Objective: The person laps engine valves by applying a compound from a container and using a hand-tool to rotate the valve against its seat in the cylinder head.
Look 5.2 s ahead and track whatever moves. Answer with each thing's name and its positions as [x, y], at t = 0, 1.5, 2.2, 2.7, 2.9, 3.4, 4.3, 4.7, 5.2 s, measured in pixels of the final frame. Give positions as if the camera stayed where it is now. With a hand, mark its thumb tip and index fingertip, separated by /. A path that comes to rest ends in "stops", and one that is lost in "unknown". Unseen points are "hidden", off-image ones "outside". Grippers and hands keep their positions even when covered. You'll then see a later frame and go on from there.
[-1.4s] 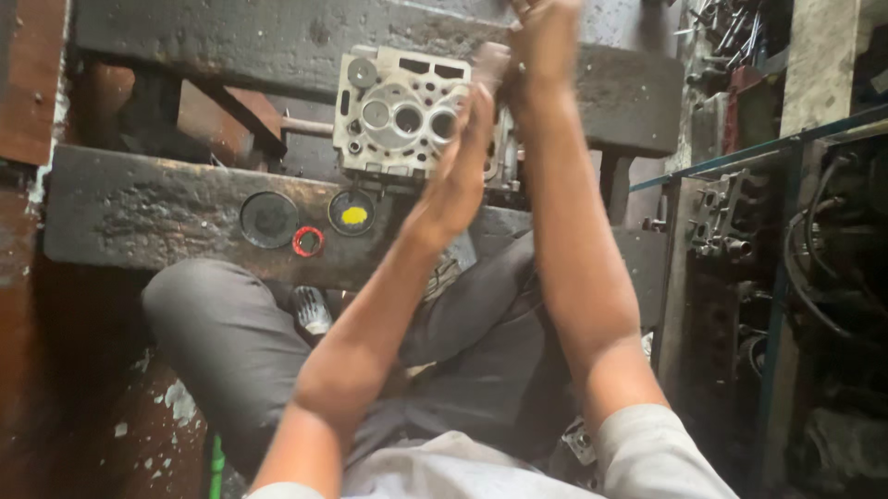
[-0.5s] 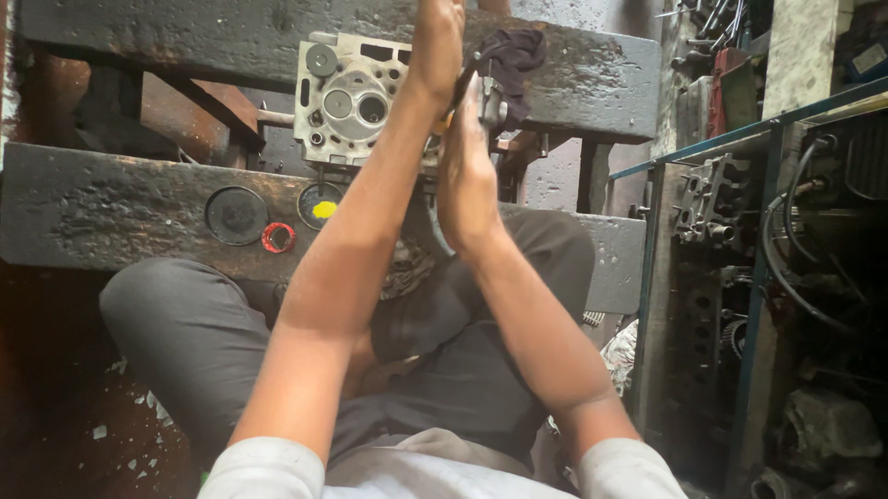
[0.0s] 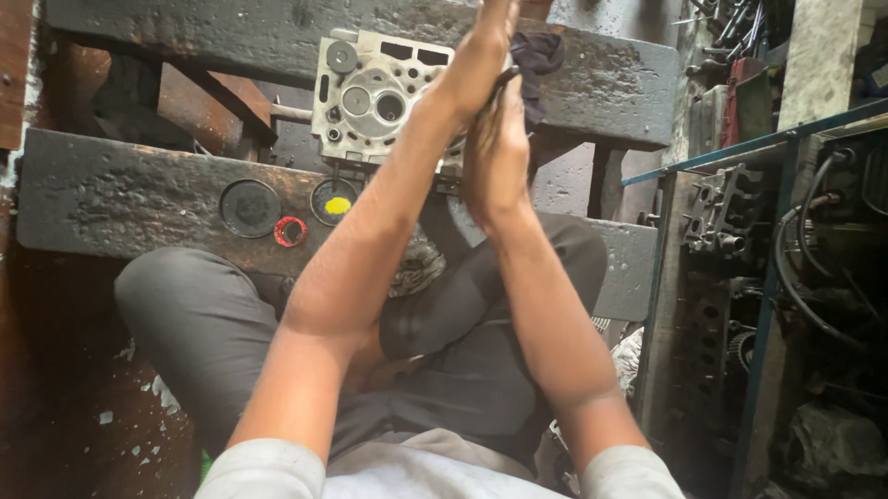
valve lapping stick with orange suction cup: [495, 86] [370, 153] [374, 215] [397, 219] stops
steel engine valve: hidden [261, 156] [204, 116] [143, 104] [165, 117] [193, 120] [211, 117] [221, 116] [219, 116]
left hand: outside [284, 158]/[287, 163] [210, 113]/[197, 106] [145, 100]/[133, 90] [181, 106]/[169, 109] [214, 118]/[189, 108] [233, 111]/[208, 99] [240, 115]/[216, 102] [240, 112]/[215, 99]
right hand: [517, 90]/[486, 57] [374, 193]/[379, 176] [402, 240]/[408, 245] [361, 261]/[343, 231] [351, 251]/[338, 204] [355, 251]/[344, 214] [353, 246]/[349, 220] stops

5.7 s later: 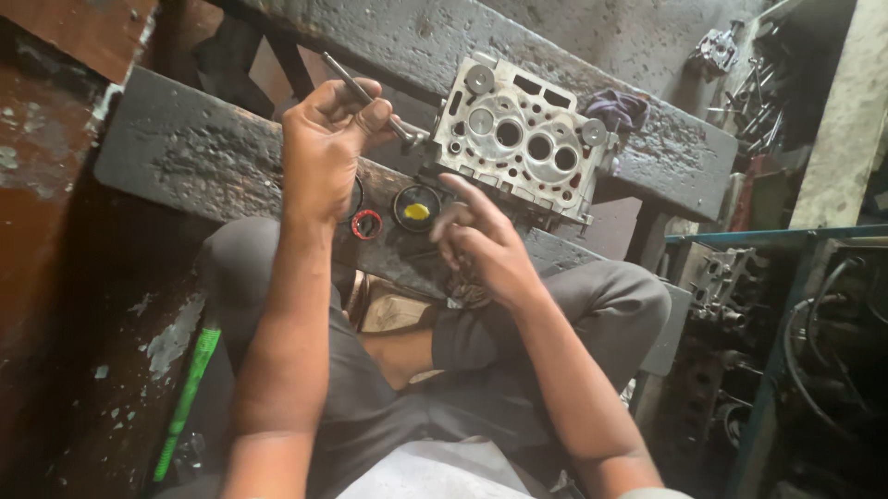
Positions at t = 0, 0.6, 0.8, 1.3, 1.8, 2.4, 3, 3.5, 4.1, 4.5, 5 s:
steel engine valve: [372, 100] [479, 227] [484, 235] [481, 245] [468, 243] [475, 242] [480, 238] [490, 239] [484, 236] [470, 234] [397, 192]
left hand: [389, 101]/[383, 85] [484, 236]/[493, 209] [492, 245]/[501, 235] [484, 247]/[494, 242] [486, 246]/[491, 238] [497, 248]/[493, 241] [501, 247]/[492, 224] [504, 250]/[489, 233] [504, 242]/[486, 234] [495, 238]/[476, 233] [431, 190]/[402, 204]
right hand: [457, 237]/[448, 184] [479, 318]/[561, 242] [472, 321]/[549, 256] [500, 308]/[539, 237] [496, 298]/[480, 265] [498, 286]/[500, 270] [499, 284]/[514, 259] [505, 280]/[528, 244] [498, 283]/[517, 250] [497, 277]/[500, 244] [462, 282]/[430, 237]

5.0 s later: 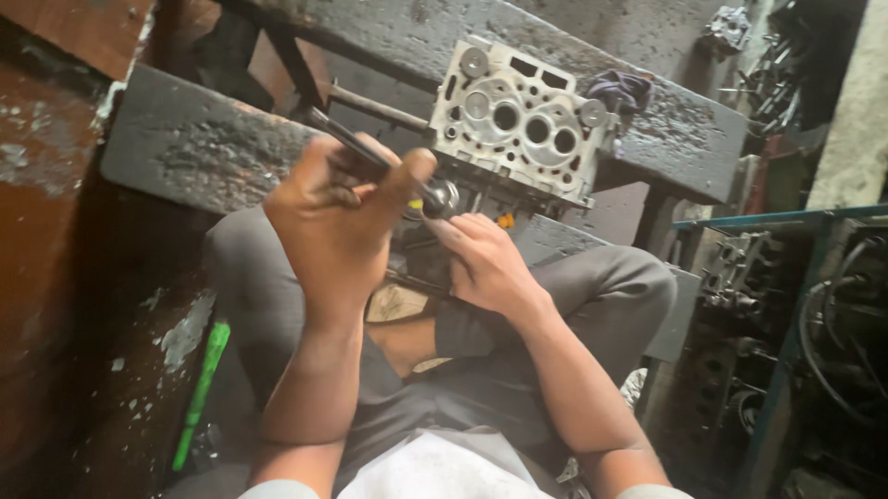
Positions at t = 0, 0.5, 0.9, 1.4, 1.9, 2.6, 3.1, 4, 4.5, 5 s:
steel engine valve: [383, 162] [222, 112] [212, 115] [218, 111] [354, 154] [418, 178] [413, 171] [406, 162] [524, 233] [609, 205]
left hand: [416, 161]/[389, 175] [243, 106]/[234, 119] [235, 105]/[226, 115] [241, 106]/[232, 112] [386, 170]/[369, 144] [438, 192]/[440, 166] [444, 184]/[427, 167] [427, 172]/[424, 154] [512, 242]/[537, 231] [558, 250]/[557, 235]
right hand: [458, 263]/[423, 216] [377, 266]/[357, 212] [394, 262]/[356, 217] [387, 262]/[351, 217] [477, 275]/[476, 176] [506, 291]/[493, 197] [506, 288]/[483, 194] [503, 238]/[520, 153] [548, 228]/[601, 145] [644, 202]/[753, 163]

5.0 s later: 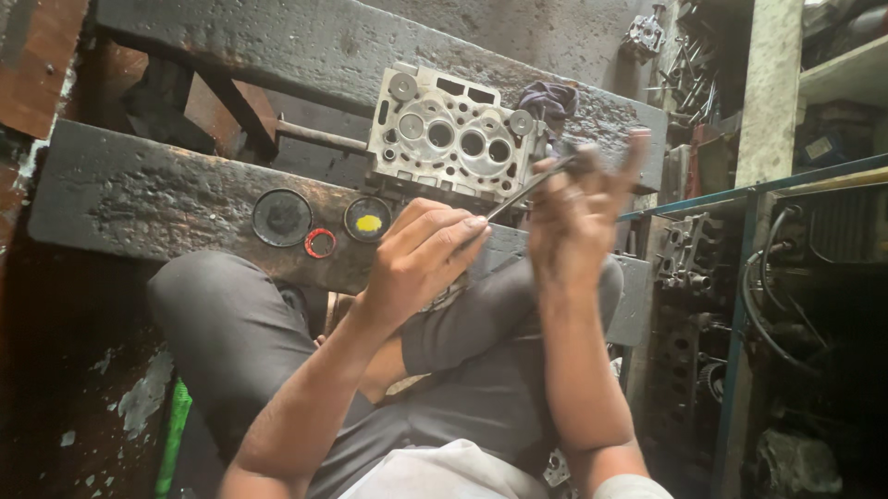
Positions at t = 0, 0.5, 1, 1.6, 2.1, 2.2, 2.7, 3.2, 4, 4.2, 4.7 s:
steel engine valve: [531, 186] [543, 138] [525, 141] hidden hidden hidden hidden hidden hidden hidden [493, 151]
left hand: [485, 233]/[477, 218] [469, 228]/[468, 217] [461, 222]/[457, 207] [578, 389]/[565, 346] [649, 433]/[633, 391] [645, 432]/[628, 395] [672, 427]/[656, 391] [668, 393]/[660, 364] [651, 382]/[648, 359] [662, 392]/[661, 373] [670, 386]/[672, 368]
right hand: [558, 179]/[647, 130] [538, 153]/[590, 122] [526, 152]/[552, 113] [506, 178]/[543, 128] [505, 175]/[538, 135] [508, 177]/[529, 135] [506, 179]/[526, 139] [509, 180]/[542, 135] [515, 191]/[553, 137] [514, 186]/[550, 136] [506, 186]/[522, 141]

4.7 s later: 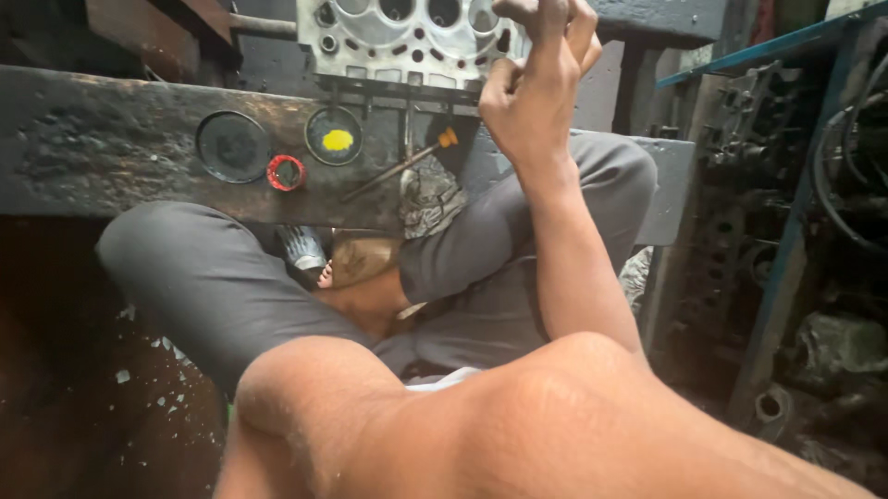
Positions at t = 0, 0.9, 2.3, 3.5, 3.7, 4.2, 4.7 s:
valve lapping stick with orange suction cup: [400, 168] [400, 168] [525, 42] [684, 90] [627, 96] [572, 78] [584, 104]
dirty grey-white rag: [430, 200] [421, 208] [396, 252] [464, 150] [467, 151] [453, 149] [462, 164]
left hand: [745, 378]/[751, 348] outside/[153, 9] [185, 46]/[174, 48] [432, 110]/[435, 140] [447, 120]/[457, 142] [446, 117]/[441, 92] [447, 129]/[458, 140]
right hand: [521, 66]/outside [427, 227]/[425, 187] [570, 39]/[553, 51] outside/[817, 48] outside/[732, 73] outside/[670, 56] outside/[683, 84]

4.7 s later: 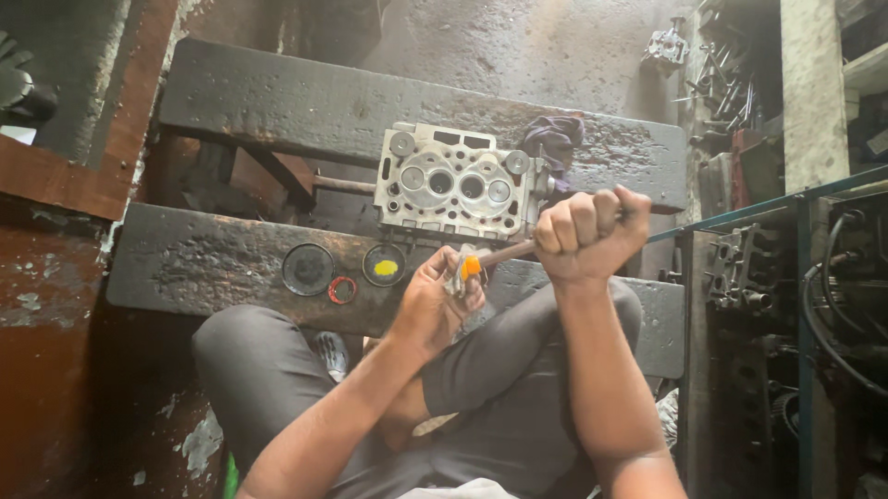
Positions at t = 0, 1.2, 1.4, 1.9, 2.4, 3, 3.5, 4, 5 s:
valve lapping stick with orange suction cup: [544, 243] [552, 252] [563, 256] [607, 207] [634, 196] [633, 196] [629, 195] [620, 201] [611, 198]
dirty grey-white rag: [458, 274] [471, 279] [480, 290] [509, 206] [546, 173] [546, 172] [525, 171] [524, 170] [520, 264]
left hand: [456, 256]/[464, 264] [463, 277]/[467, 288] [467, 266]/[478, 283] [487, 211]/[473, 192] [507, 190]/[497, 162] [530, 213]/[513, 183] [535, 212]/[502, 181] [536, 210]/[501, 180] [483, 272]/[489, 246]
right hand: [626, 187]/[608, 232] [634, 193]/[618, 237] [666, 206]/[638, 247] [688, 180]/[657, 215] [720, 169]/[682, 202] [715, 169]/[678, 200] [711, 168]/[675, 200] [699, 171]/[664, 204] [700, 154]/[656, 204]

